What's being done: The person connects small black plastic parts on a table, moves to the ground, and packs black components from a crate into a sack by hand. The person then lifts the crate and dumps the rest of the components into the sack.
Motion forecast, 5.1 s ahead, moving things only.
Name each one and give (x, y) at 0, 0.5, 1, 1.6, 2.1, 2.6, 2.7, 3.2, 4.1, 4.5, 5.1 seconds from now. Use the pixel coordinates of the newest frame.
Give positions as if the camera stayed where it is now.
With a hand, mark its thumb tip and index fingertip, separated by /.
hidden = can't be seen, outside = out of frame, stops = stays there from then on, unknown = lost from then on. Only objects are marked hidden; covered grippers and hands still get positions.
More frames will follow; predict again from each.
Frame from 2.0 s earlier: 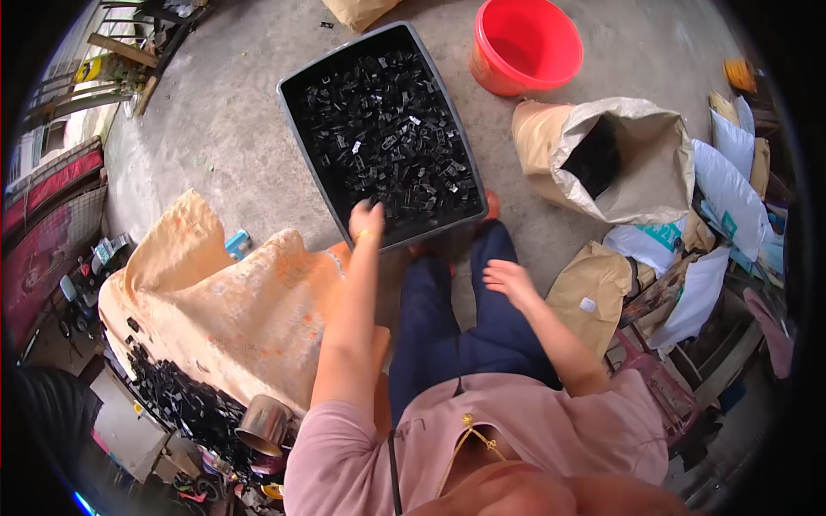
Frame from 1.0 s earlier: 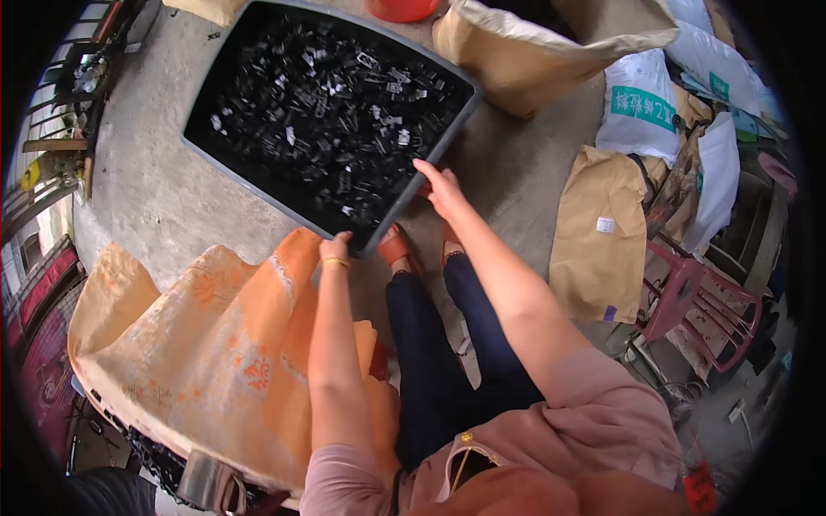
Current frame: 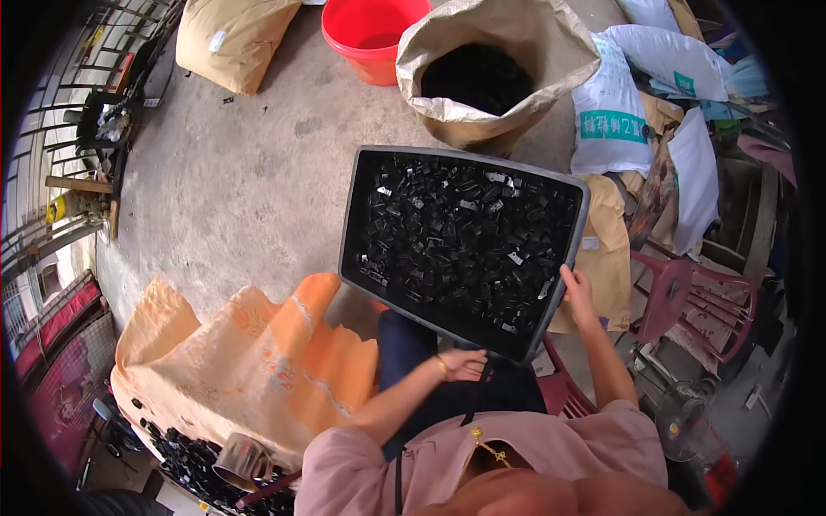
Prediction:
grey-rimmed black plastic crate: (462, 245) (454, 238) (458, 260) (640, 342) (667, 341) (653, 302) (649, 296) (636, 281) (617, 299) (610, 311) (638, 281)
pile of small black plastic parts: (458, 239) (445, 227) (450, 248) (611, 322) (656, 302) (641, 266) (638, 264) (618, 248) (597, 269) (593, 278) (652, 202)
left hand: (479, 345)/(485, 356) (362, 220)/(358, 224) (336, 257)/(334, 255) (446, 284)/(439, 277) (521, 216)/(509, 214) (480, 168)/(476, 182) (484, 163)/(478, 176) (482, 141)/(484, 158) (524, 105)/(527, 132) (560, 97)/(572, 95) (526, 94)/(554, 99)
right hand: (564, 268)/(561, 276) (563, 278)/(570, 268) (583, 289)/(586, 278) (757, 372)/(751, 363) (755, 415)/(750, 404) (750, 413)/(737, 411) (744, 409)/(727, 412) (715, 435)/(717, 418) (714, 482)/(715, 483) (720, 471)/(714, 480) unknown

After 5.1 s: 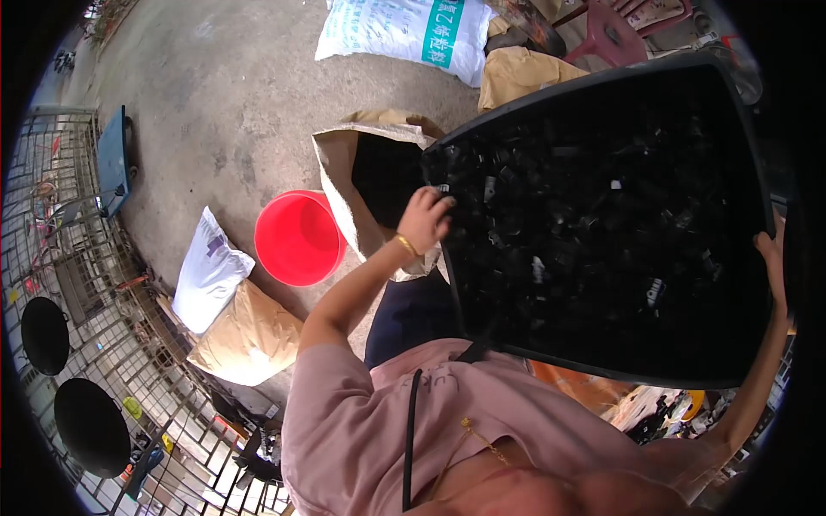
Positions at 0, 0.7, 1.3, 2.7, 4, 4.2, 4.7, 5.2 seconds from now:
grey-rimmed black plastic crate: (603, 230) (606, 209) (601, 201) (606, 186) (608, 180) (604, 179) (607, 181) (598, 184)
pile of small black plastic parts: (568, 230) (563, 214) (549, 208) (554, 194) (539, 194) (534, 187) (529, 196) (533, 198)
left hand: (445, 222)/(455, 203) (415, 109)/(396, 103) (412, 233)/(424, 227) (532, 248)/(549, 212) (426, 196)/(421, 160) (548, 251)/(561, 209) (424, 218)/(430, 190) (507, 203)/(525, 176)
right hand: (751, 228)/(766, 207) (748, 197)/(755, 168) (744, 176)/(747, 149) (745, 156)/(738, 130) (743, 148)/(737, 118) (744, 149)/(738, 115) (747, 157)/(740, 123) (745, 155)/(735, 122)

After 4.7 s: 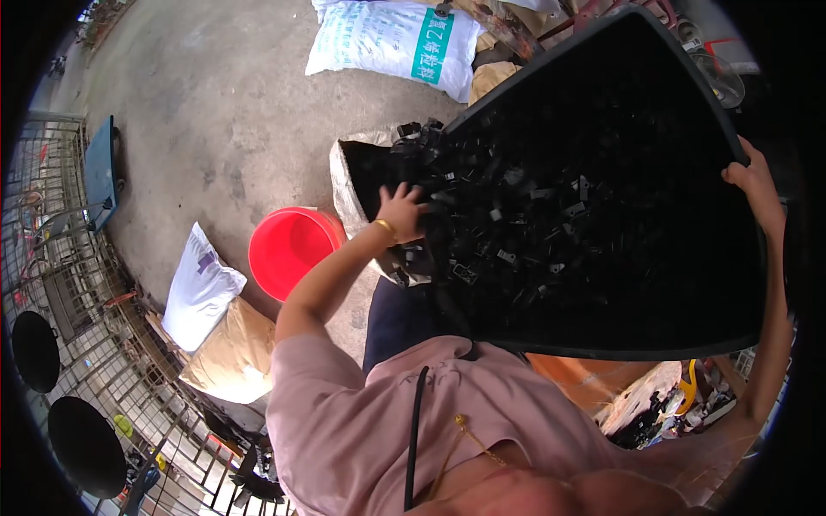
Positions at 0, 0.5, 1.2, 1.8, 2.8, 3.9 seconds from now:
grey-rimmed black plastic crate: (600, 197) (592, 200) (594, 200) (594, 201) (601, 200) (601, 216)
left hand: (424, 234)/(429, 207) (504, 218)/(521, 193) (479, 339)/(504, 320) (438, 239)/(435, 225) (412, 208)/(415, 204) (422, 138)/(418, 156)
right hand: (729, 171)/(722, 139) (727, 169)/(718, 139) (725, 158)/(717, 127) (723, 158)/(712, 127) (732, 166)/(720, 126) (740, 193)/(738, 160)

